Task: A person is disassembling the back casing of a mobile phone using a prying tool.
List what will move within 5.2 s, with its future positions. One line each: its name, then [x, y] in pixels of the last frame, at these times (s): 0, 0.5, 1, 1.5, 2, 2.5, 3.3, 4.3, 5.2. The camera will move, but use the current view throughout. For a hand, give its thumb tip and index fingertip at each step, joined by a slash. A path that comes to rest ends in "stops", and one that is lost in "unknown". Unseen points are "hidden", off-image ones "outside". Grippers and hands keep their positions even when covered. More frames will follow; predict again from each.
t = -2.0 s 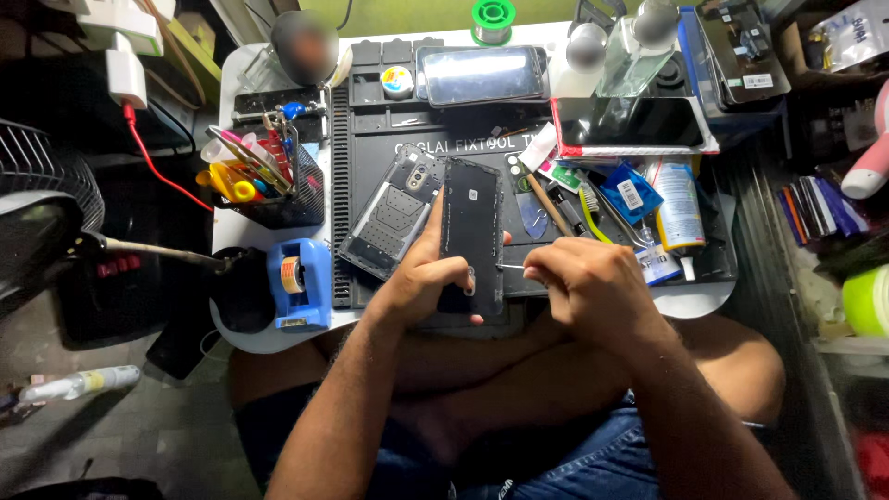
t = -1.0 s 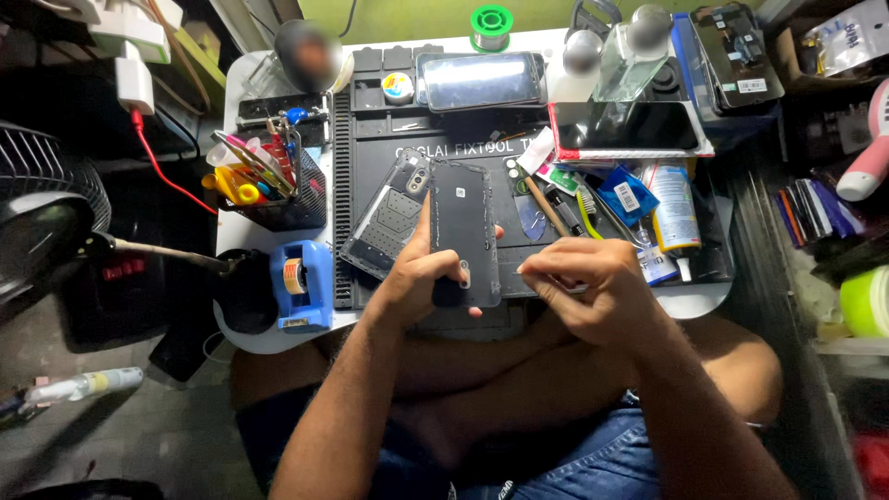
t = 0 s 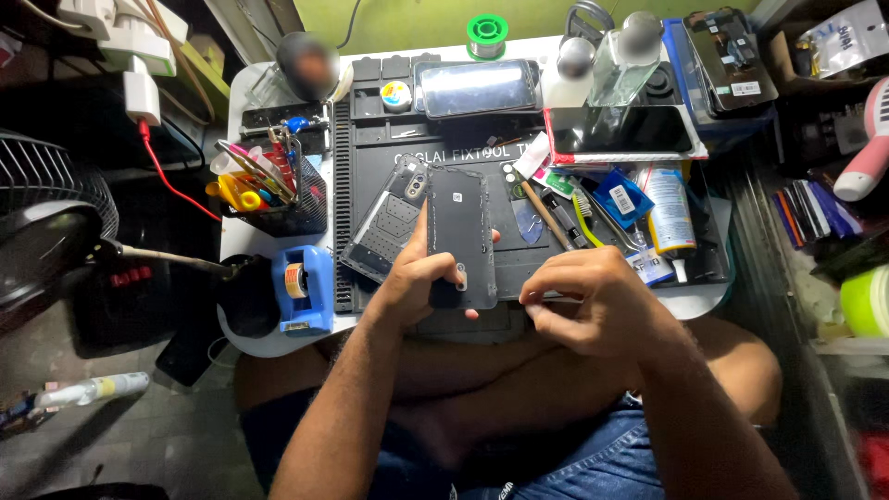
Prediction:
black phone back cover: [461, 239] [461, 237] [458, 238] [456, 238] [452, 233] [447, 241] [446, 251] [451, 256] [454, 258]
thin metal prying tool: [547, 301] [542, 301] [546, 302] [542, 305] [542, 302] [543, 259] hidden [536, 260] [536, 256]
left hand: [461, 278]/[444, 183] [461, 281]/[452, 185] [467, 280]/[463, 212] [465, 281]/[460, 221] [443, 237]/[470, 225] [489, 285]/[465, 199] [485, 288]/[467, 215] [494, 315]/[478, 224] [497, 315]/[481, 224]
right hand: [528, 309]/[517, 306] [532, 317]/[524, 313] [526, 310]/[517, 302] [529, 321]/[531, 317] [524, 311]/[511, 293] [510, 266]/[506, 259] [514, 249]/[520, 274] [509, 271]/[507, 279] [504, 264]/[504, 276]

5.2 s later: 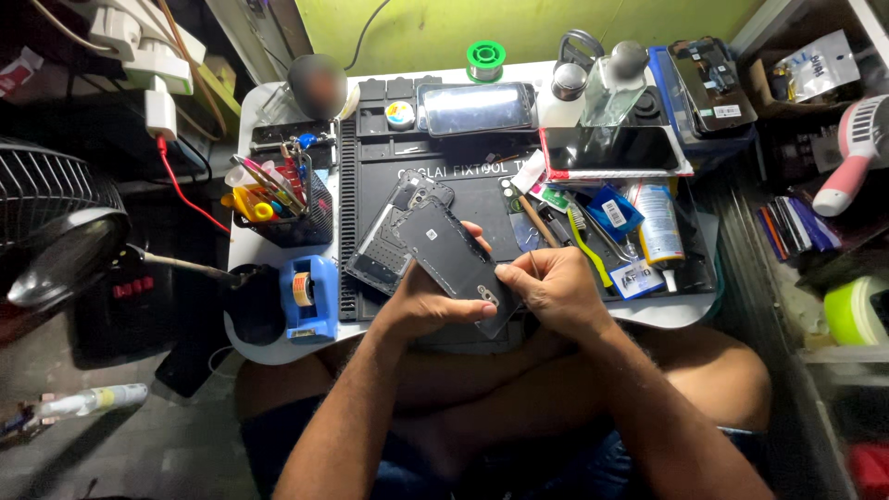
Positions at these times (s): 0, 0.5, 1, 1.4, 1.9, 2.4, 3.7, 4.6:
thin metal prying tool: [533, 265] [535, 262] [530, 265] [526, 263] [529, 257] hidden [540, 276] [546, 280]
left hand: [497, 320]/[481, 234] [499, 313]/[480, 232] [494, 310]/[474, 233] [495, 307]/[473, 231] [496, 308]/[474, 229] [498, 308]/[477, 230] [487, 319]/[483, 235] [495, 276]/[495, 227]
right hand: [503, 272]/[503, 284] [508, 269]/[508, 281] [507, 272]/[507, 282] [508, 271]/[508, 281] [497, 268]/[506, 283] [504, 275]/[507, 279] [507, 294]/[505, 302] [539, 280]/[527, 271]

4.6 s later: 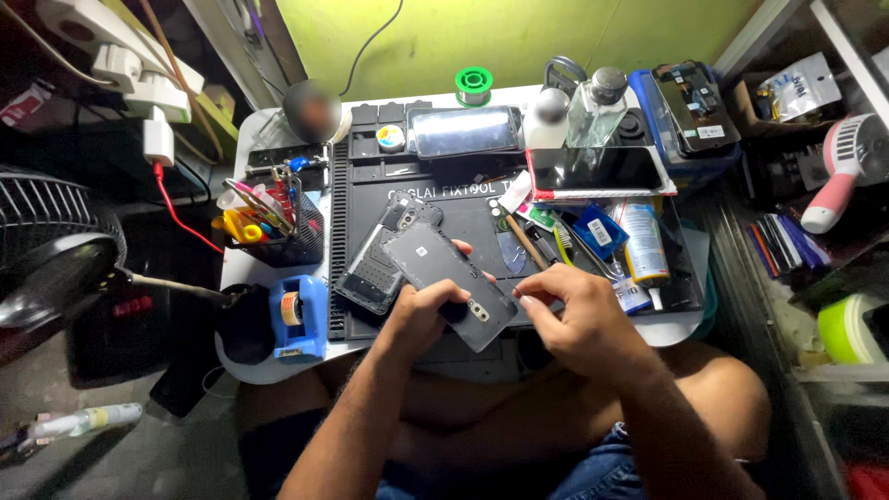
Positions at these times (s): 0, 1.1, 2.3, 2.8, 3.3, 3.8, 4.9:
thin metal prying tool: [531, 300] [514, 300] [517, 301] [515, 302] [511, 301] [519, 299] [512, 302]
right hand: [524, 300]/[513, 291] [502, 296]/[494, 286] [509, 300]/[501, 288] [506, 301]/[500, 290] [503, 297]/[497, 289] [509, 294]/[504, 288] [503, 298]/[499, 292]

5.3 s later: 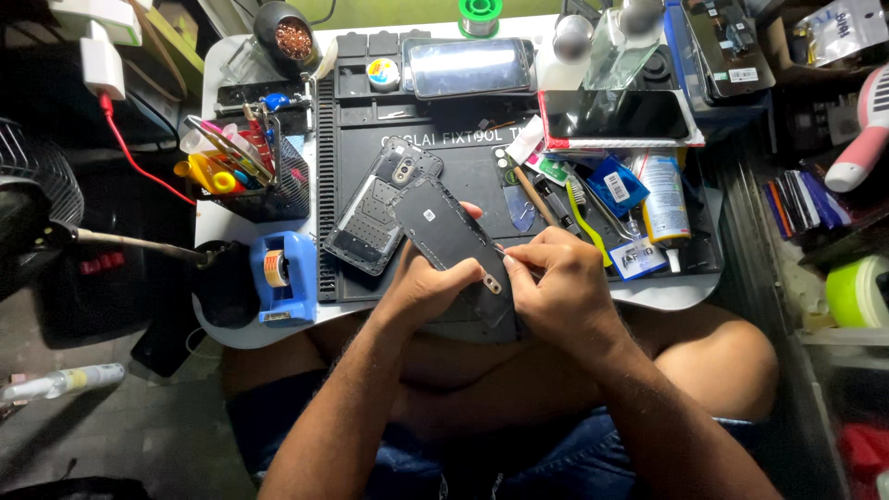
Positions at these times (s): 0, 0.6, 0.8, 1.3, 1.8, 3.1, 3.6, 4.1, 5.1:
thin metal prying tool: [520, 261] [528, 261] [528, 263] [520, 261] [525, 260] [529, 260] [534, 249] [537, 262] [543, 292]
left hand: [478, 276]/[479, 216] [477, 272]/[477, 210] [479, 273]/[478, 210] [481, 275]/[480, 213] [478, 272]/[477, 211] [484, 279]/[489, 220] [493, 273]/[501, 231] [485, 266]/[492, 222] [467, 241]/[455, 179]
right hand: [509, 255]/[503, 251] [516, 256]/[510, 247] [515, 257]/[509, 248] [509, 256]/[504, 252] [513, 254]/[509, 249] [524, 264]/[516, 251] [501, 269]/[504, 260] [496, 261]/[515, 273] [525, 308]/[519, 293]

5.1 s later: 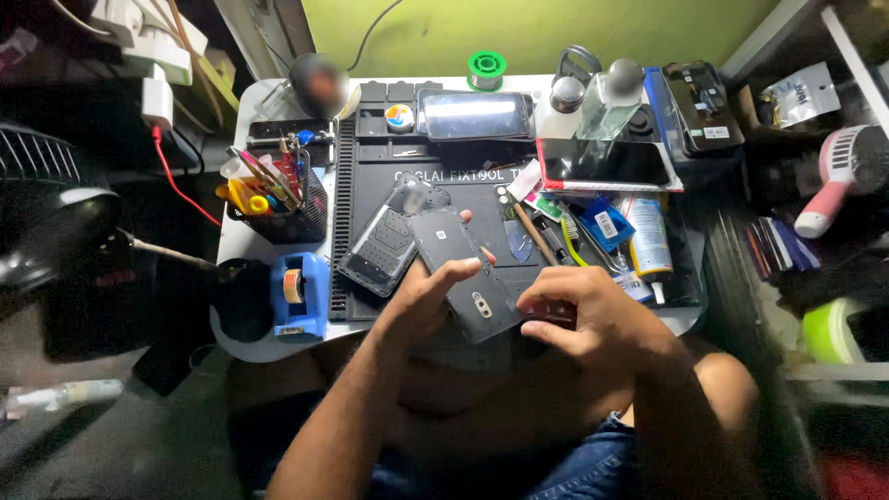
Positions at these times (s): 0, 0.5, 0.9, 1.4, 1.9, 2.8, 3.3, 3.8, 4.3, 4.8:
black phone back cover: [458, 269] [459, 274] [462, 273] [462, 274] [462, 274] [460, 276] [466, 270] [478, 265] [470, 263] [469, 265]
thin metal prying tool: [542, 315] [529, 292] [529, 285] [524, 286] [523, 287] [525, 285] [527, 281] [530, 282] [525, 285] [523, 290]
left hand: [474, 266]/[464, 212] [484, 299]/[477, 240] [484, 298]/[476, 237] [480, 293]/[469, 231] [481, 300]/[471, 238] [476, 305]/[482, 247] [500, 282]/[481, 246] [491, 277]/[454, 208] [468, 266]/[471, 207] [467, 268]/[476, 218]
right hand: [525, 329]/[520, 316] [519, 296]/[508, 278] [521, 287]/[510, 272] [516, 286]/[507, 273] [514, 282]/[502, 271] [526, 288]/[517, 275] [529, 281]/[520, 280] [542, 280]/[541, 291] [519, 293]/[514, 281] [514, 301]/[511, 285]

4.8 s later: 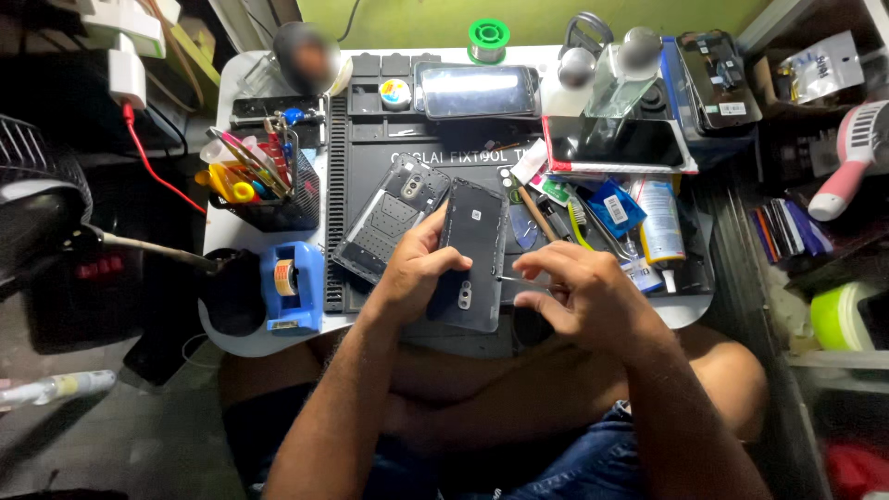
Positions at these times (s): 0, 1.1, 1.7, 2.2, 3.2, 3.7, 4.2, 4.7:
thin metal prying tool: [528, 281] [531, 285] [521, 283] [520, 280] [522, 275] [525, 269] [536, 265] [548, 271]
left hand: [467, 258]/[477, 203] [473, 269]/[488, 238] [474, 271]/[494, 236] [475, 269]/[492, 238] [472, 263]/[490, 226] [471, 261]/[489, 218] [472, 263]/[487, 222] [475, 261]/[475, 193]
right hand: [518, 293]/[515, 276] [523, 291]/[517, 287] [524, 281]/[524, 283] [525, 279]/[522, 280] [527, 276]/[517, 274] [533, 271]/[514, 260] [521, 272]/[519, 251] [532, 267]/[522, 269]

